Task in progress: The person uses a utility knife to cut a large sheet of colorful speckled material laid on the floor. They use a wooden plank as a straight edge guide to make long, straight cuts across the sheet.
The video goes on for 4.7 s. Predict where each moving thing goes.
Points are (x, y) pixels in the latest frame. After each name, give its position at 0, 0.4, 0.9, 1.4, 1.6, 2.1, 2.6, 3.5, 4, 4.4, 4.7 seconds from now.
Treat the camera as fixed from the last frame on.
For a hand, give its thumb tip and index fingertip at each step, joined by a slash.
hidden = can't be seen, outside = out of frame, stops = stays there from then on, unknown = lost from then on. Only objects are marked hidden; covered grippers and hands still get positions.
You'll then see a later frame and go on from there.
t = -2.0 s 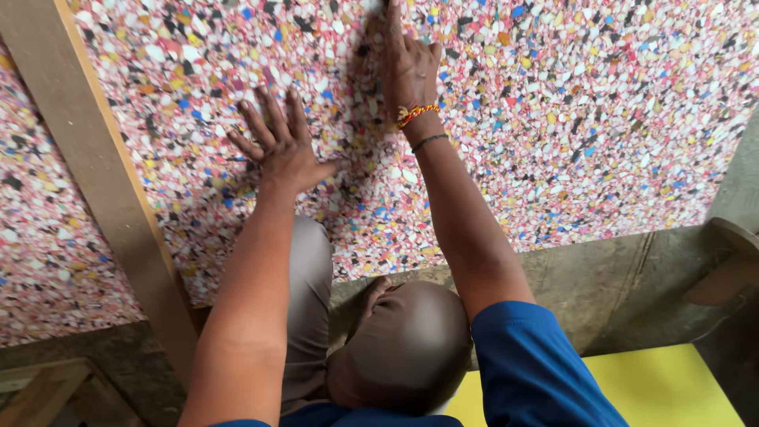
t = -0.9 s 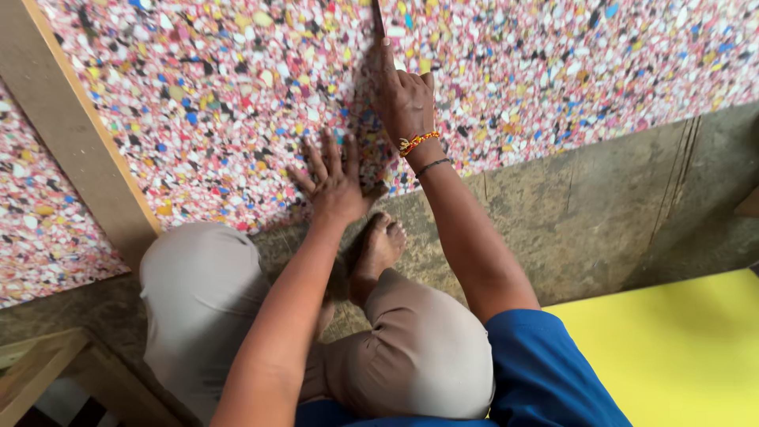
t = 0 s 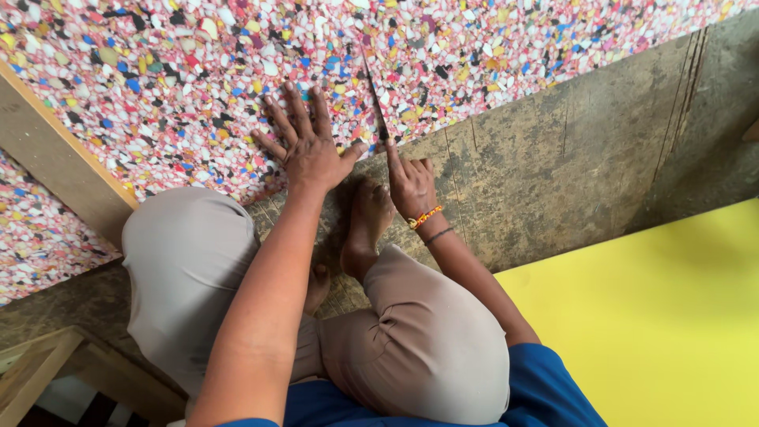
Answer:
long-bladed knife with yellow handle: (378, 113) (382, 126) (393, 169) (385, 151) (394, 169) (399, 201) (398, 203) (410, 208) (418, 207) (416, 207) (412, 204)
left hand: (363, 146)/(311, 88) (362, 148)/(308, 89) (362, 146)/(307, 85) (361, 149)/(306, 90) (361, 147)/(305, 87) (362, 147)/(307, 88) (355, 144)/(301, 88) (347, 139)/(290, 79) (353, 157)/(304, 76) (352, 135)/(327, 68) (354, 141)/(326, 72)
right hand: (397, 163)/(392, 135) (390, 165)/(398, 166) (398, 187)/(400, 190) (391, 173)/(394, 176) (395, 183)/(399, 184) (403, 208)/(408, 211) (403, 213)/(408, 215) (426, 255)/(429, 256) (425, 252)/(437, 248) stops

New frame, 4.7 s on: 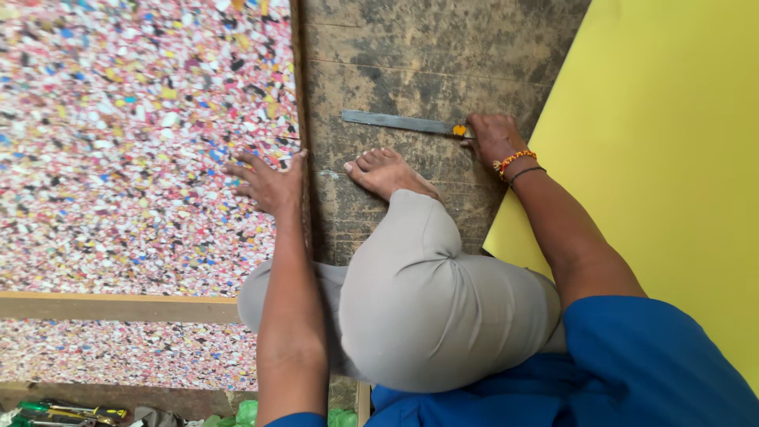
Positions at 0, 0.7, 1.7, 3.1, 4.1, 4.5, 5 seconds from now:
long-bladed knife with yellow handle: (408, 123) (410, 130) outside outside outside outside outside
left hand: (303, 157)/(238, 154) (216, 203)/(204, 197) (224, 289)/(233, 284) outside outside outside outside
right hand: (465, 143)/(471, 126) (462, 151)/(465, 129) outside outside unknown

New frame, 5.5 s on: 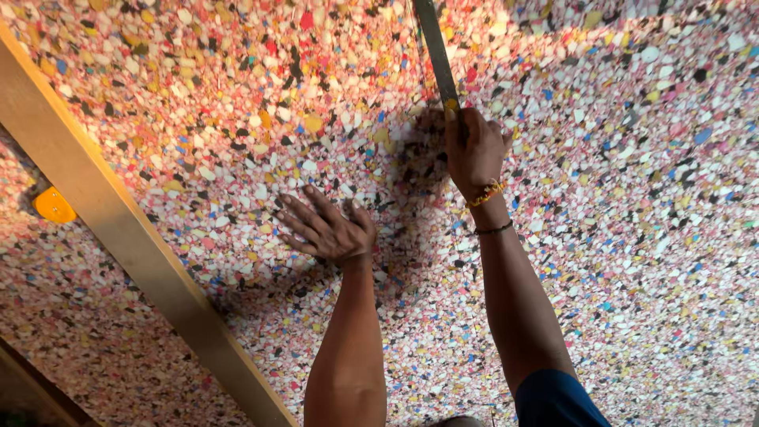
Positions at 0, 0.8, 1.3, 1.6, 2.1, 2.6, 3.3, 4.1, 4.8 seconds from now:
long-bladed knife with yellow handle: (439, 59) outside outside outside (439, 166) (448, 216) (445, 182) (452, 223) (455, 238)
right hand: (448, 114)/(456, 127) outside unknown

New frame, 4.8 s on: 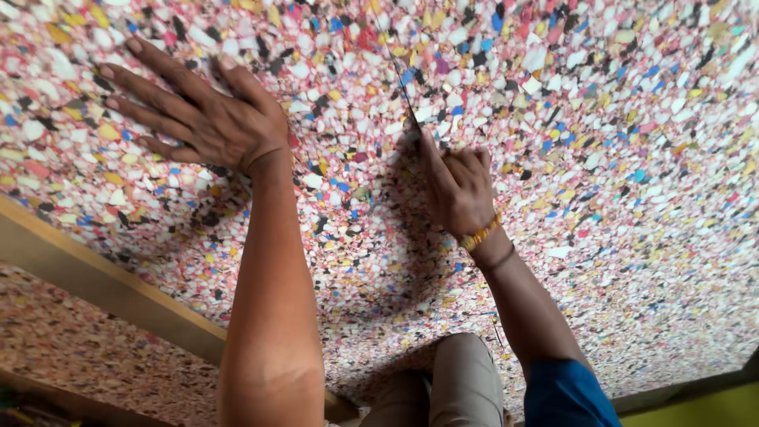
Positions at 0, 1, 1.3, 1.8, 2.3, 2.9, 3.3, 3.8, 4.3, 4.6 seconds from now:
long-bladed knife with yellow handle: (413, 119) (435, 173) (436, 182) (436, 195) (456, 248) (456, 248) (456, 248) (446, 226) (447, 213) (437, 179)
left hand: (217, 59)/(139, 53) (217, 64)/(140, 56) (220, 67)/(142, 60) (215, 72)/(140, 65) (218, 70)/(142, 61) (219, 70)/(149, 63) (407, 304)/(363, 297) (405, 293)/(364, 290) stops
right hand: (435, 176)/(431, 143) (447, 217)/(445, 189) (447, 221)/(447, 197) (451, 237)/(448, 215) (515, 236)/(537, 216) (557, 207)/(572, 188) (549, 208)/(561, 187) (452, 261)/(464, 240) (460, 246)/(463, 234) (450, 217)/(451, 203)

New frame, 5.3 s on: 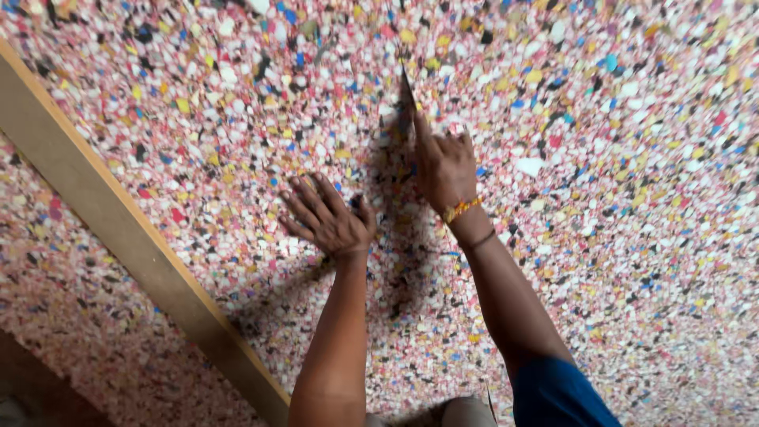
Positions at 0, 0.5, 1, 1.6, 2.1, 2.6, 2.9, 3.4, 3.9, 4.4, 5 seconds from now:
long-bladed knife with yellow handle: (409, 93) (412, 88) (416, 114) (422, 132) (431, 168) (437, 195) (441, 206) (443, 203) (446, 231) (458, 273) (464, 282)
left hand: (358, 189)/(311, 168) (359, 188)/(311, 167) (359, 187)/(311, 166) (360, 187)/(312, 167) (361, 187)/(312, 167) (358, 188)/(312, 169) (358, 186)/(311, 166) (359, 188)/(312, 167) (361, 186)/(313, 167) (361, 191)/(311, 167) (443, 380)/(395, 337)
right hand: (415, 125)/(418, 87) (425, 142)/(421, 108) (432, 165)/(429, 132) (438, 182)/(437, 154) (441, 197)/(440, 172) (446, 219)/(444, 196) (451, 225)/(447, 203) (450, 242)/(450, 221) (456, 261)/(457, 241) (474, 293)/(500, 267) (556, 309)/(574, 297)

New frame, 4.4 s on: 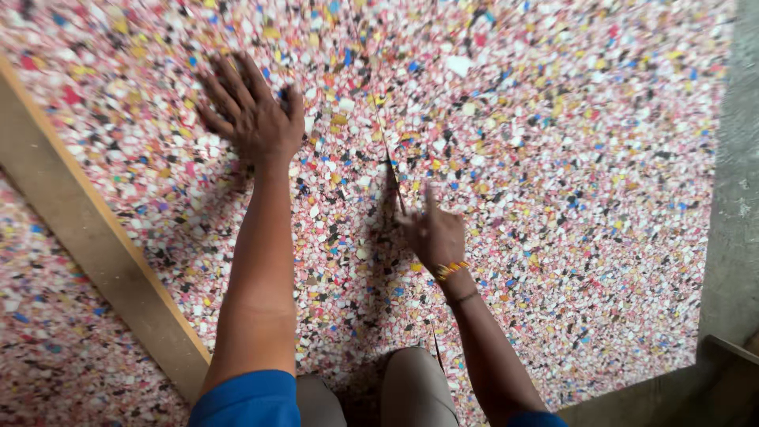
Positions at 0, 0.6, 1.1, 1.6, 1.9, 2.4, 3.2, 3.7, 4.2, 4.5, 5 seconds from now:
long-bladed knife with yellow handle: (395, 187) (401, 196) (401, 196) (401, 196) (396, 178) (398, 167) (390, 154) (389, 154) (398, 183) (394, 169) (383, 124)
left hand: (291, 90)/(236, 57) (388, 334)/(336, 287) (386, 329)/(334, 282) (387, 329)/(335, 283) (383, 328)/(334, 282) (388, 330)/(335, 283) (377, 330)/(334, 282) (380, 331)/(336, 285) (379, 333)/(337, 284) (379, 332)/(337, 284) (391, 330)/(338, 283)
right hand: (413, 219)/(437, 186) (495, 243)/(510, 227) (494, 243)/(512, 229) (483, 238)/(503, 226) (392, 210)/(406, 180) (401, 195)/(402, 176) (393, 179)/(394, 159) (394, 180)/(396, 155) (403, 206)/(409, 200) (398, 190)/(409, 198) (388, 147)/(389, 129)

